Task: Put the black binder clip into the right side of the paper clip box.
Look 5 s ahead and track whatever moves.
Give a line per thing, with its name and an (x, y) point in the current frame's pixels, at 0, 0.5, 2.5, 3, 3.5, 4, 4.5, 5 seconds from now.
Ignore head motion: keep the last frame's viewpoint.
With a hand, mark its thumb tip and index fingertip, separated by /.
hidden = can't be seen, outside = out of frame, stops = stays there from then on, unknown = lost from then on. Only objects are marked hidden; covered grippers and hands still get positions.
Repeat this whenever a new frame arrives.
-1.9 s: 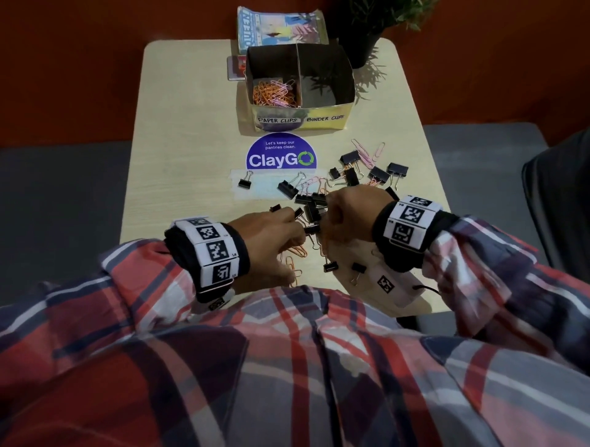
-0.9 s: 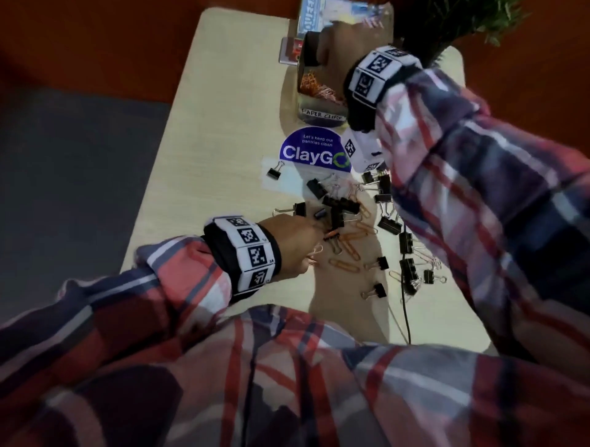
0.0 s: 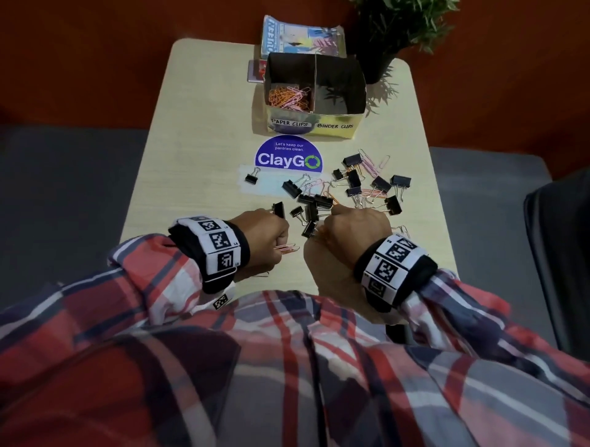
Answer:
bunch of pink and orange paper clips: (287, 248) (300, 98) hidden hidden hidden hidden hidden hidden
left hand: (276, 248)/(280, 246) (293, 119)/(294, 117) (327, 224)/(328, 219) (320, 224)/(323, 225) (287, 223)/(284, 221) (307, 208)/(307, 208) (308, 206)/(302, 202) (300, 197)/(299, 190)
right hand: (326, 230)/(326, 232) (313, 223)/(322, 237) (284, 97)/(287, 85) (375, 147)/(375, 156) (373, 252)/(373, 221) (363, 219)/(362, 194) (358, 192)/(365, 166) (363, 166)/(382, 163)

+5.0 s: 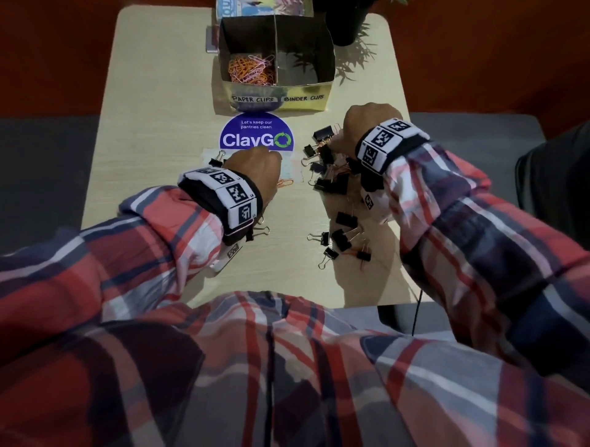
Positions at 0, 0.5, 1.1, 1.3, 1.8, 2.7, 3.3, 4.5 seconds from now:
bunch of pink and orange paper clips: (284, 182) (284, 183) (272, 34) (275, 65) (259, 97) hidden hidden hidden
left hand: (270, 180)/(269, 172) (269, 186)/(274, 182) (268, 47)/(268, 42) (268, 78)/(271, 74) (263, 106)/(264, 98) (245, 180)/(250, 170) (294, 159)/(310, 143) (294, 149)/(297, 148)
right hand: (336, 140)/(356, 137) (321, 141)/(339, 134) (321, 137)/(328, 137) (313, 128)/(327, 133) (315, 129)/(332, 134) (257, 32)/(260, 29) (319, 52)/(328, 64) (335, 169)/(329, 153)

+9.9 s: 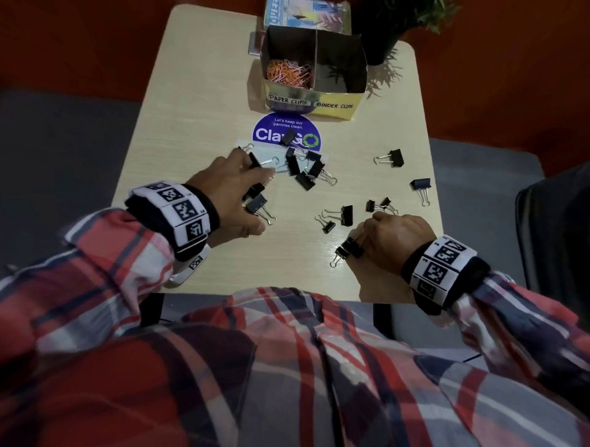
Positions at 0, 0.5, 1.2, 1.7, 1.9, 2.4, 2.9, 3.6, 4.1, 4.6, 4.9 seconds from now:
large black binder clip: (253, 161) (269, 170) (269, 173) hidden hidden hidden hidden hidden hidden hidden hidden
left hand: (264, 231)/(271, 173) (266, 221)/(290, 211) (259, 206)/(280, 208) (263, 199)/(278, 196) (285, 152)/(296, 143) (333, 79)/(341, 57) (269, 217)/(280, 167) (264, 181)/(281, 173) (273, 184)/(282, 178) (293, 162)/(300, 147) (338, 81)/(350, 73)
right hand: (360, 233)/(363, 233) (341, 108)/(346, 116) (305, 74)/(304, 84) (319, 195)/(306, 182) (319, 203)/(309, 189) (313, 201)/(306, 185) (302, 199)/(295, 186) (336, 125)/(326, 122) (354, 63)/(343, 60) (387, 172)/(389, 149) (375, 173)/(371, 162)

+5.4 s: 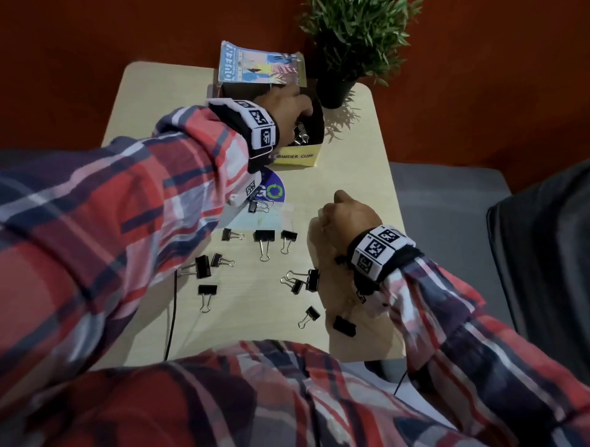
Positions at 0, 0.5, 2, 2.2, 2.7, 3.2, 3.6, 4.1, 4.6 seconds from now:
black binder clip: (339, 195) (326, 190) hidden hidden hidden hidden hidden hidden hidden
large black binder clip: (265, 236) (265, 236) (265, 236) (293, 244) (281, 232) hidden hidden hidden hidden
left hand: (288, 127)/(307, 114) (211, 307)/(211, 247) (292, 254)/(293, 241) (284, 249)/(282, 236) (273, 230)/(276, 220) (301, 120)/(305, 114) (253, 147)/(253, 138) (257, 226)/(271, 190) (253, 222)/(262, 212)
right hand: (330, 226)/(328, 219) (317, 195)/(319, 191) (314, 276)/(322, 256) (307, 267)/(312, 256) (303, 261)/(313, 258) (297, 271)/(305, 260) (306, 257)/(316, 261) (299, 261)/(308, 259) (315, 248)/(324, 250)

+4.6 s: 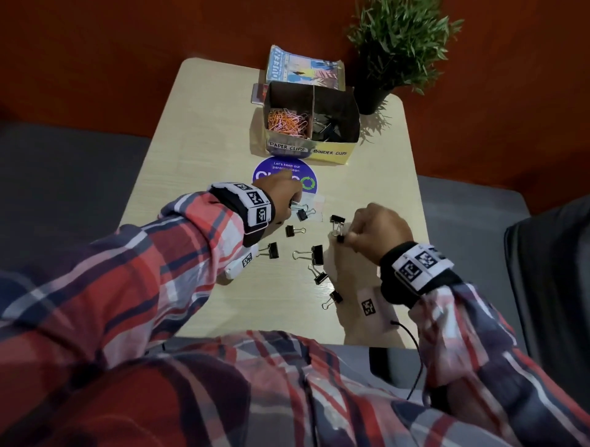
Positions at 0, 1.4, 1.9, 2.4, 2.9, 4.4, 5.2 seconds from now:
large black binder clip: (317, 255) hidden (316, 230) (315, 230) (326, 241) hidden hidden
small black binder clip: (337, 219) (314, 235) (348, 233) (348, 233) (348, 233) hidden hidden
left hand: (287, 208)/(295, 200) (283, 225)/(290, 208) (329, 146)/(342, 140) (329, 191)/(330, 175) (323, 245)/(337, 232) (350, 125)/(356, 111) (316, 280)/(323, 275)
right hand: (344, 236)/(352, 238) (318, 242)/(314, 236) (320, 242)/(316, 235) (345, 240)/(352, 238) (354, 101)/(353, 96) (332, 259)/(328, 269) (368, 114)/(360, 99)

